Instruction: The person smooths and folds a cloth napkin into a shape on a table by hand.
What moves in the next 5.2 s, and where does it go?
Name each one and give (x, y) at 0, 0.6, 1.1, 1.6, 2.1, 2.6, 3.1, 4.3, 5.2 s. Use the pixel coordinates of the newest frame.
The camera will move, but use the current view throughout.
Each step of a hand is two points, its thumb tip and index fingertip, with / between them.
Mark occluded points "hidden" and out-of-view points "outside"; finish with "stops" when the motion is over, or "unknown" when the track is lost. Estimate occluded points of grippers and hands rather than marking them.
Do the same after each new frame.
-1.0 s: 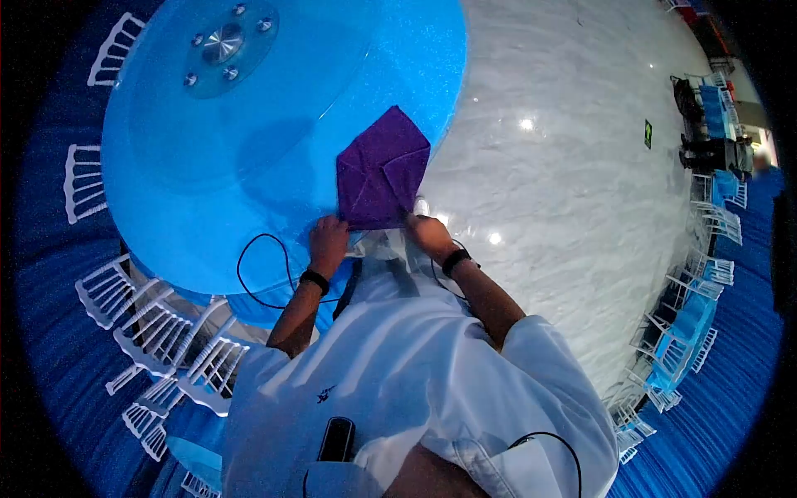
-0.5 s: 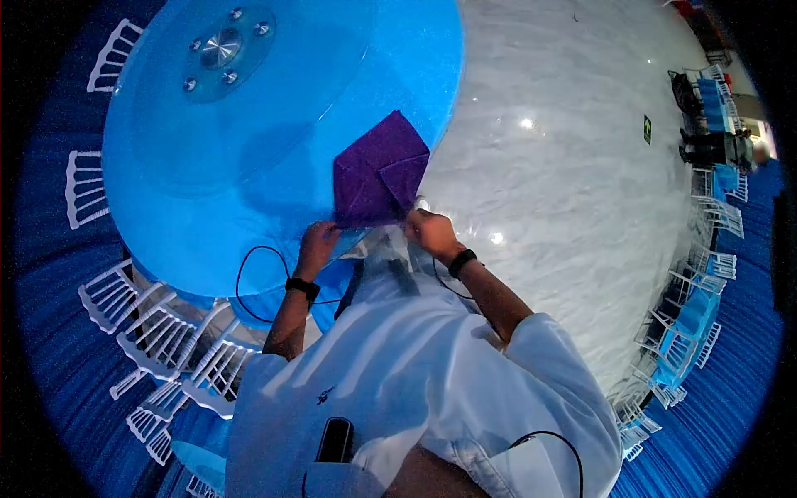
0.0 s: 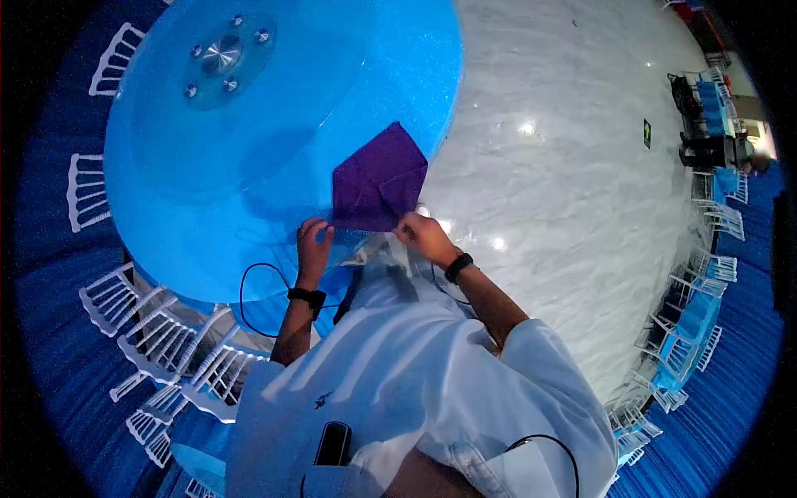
purple cloth napkin: (379, 183) (400, 161) (419, 162) (414, 116) (395, 76) (387, 107) (392, 115) stops
left hand: (331, 229)/(325, 222) (360, 180)/(356, 179) (381, 170)/(377, 169) (369, 84)/(363, 77) (349, 110)/(345, 100) (352, 189)/(344, 172) (373, 184)/(373, 164) (360, 182)/(357, 154) (364, 183)/(362, 173)
right hand: (401, 235)/(404, 228) (444, 186)/(444, 182) (464, 170)/(468, 160) (473, 90)/(473, 89) (434, 110)/(435, 99) (426, 185)/(424, 170) (407, 188)/(410, 165) (371, 139)/(377, 136) (398, 158)/(400, 154)

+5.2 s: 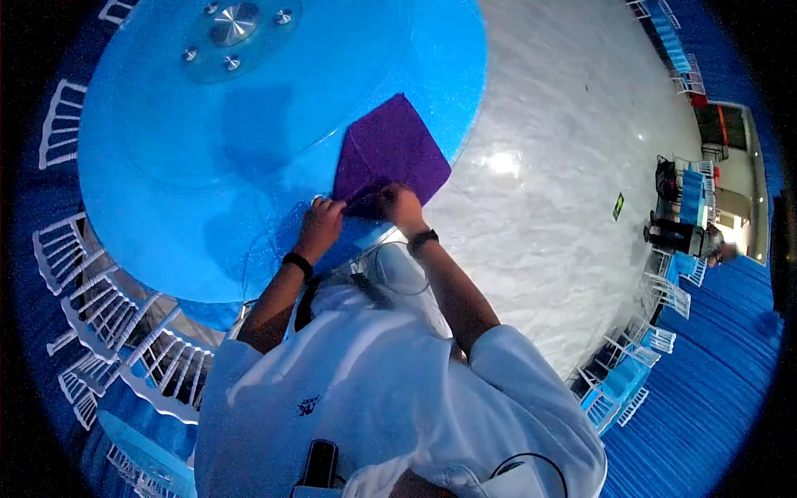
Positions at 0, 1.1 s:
right hand: (380, 197)/(383, 193) (438, 188)/(435, 194)

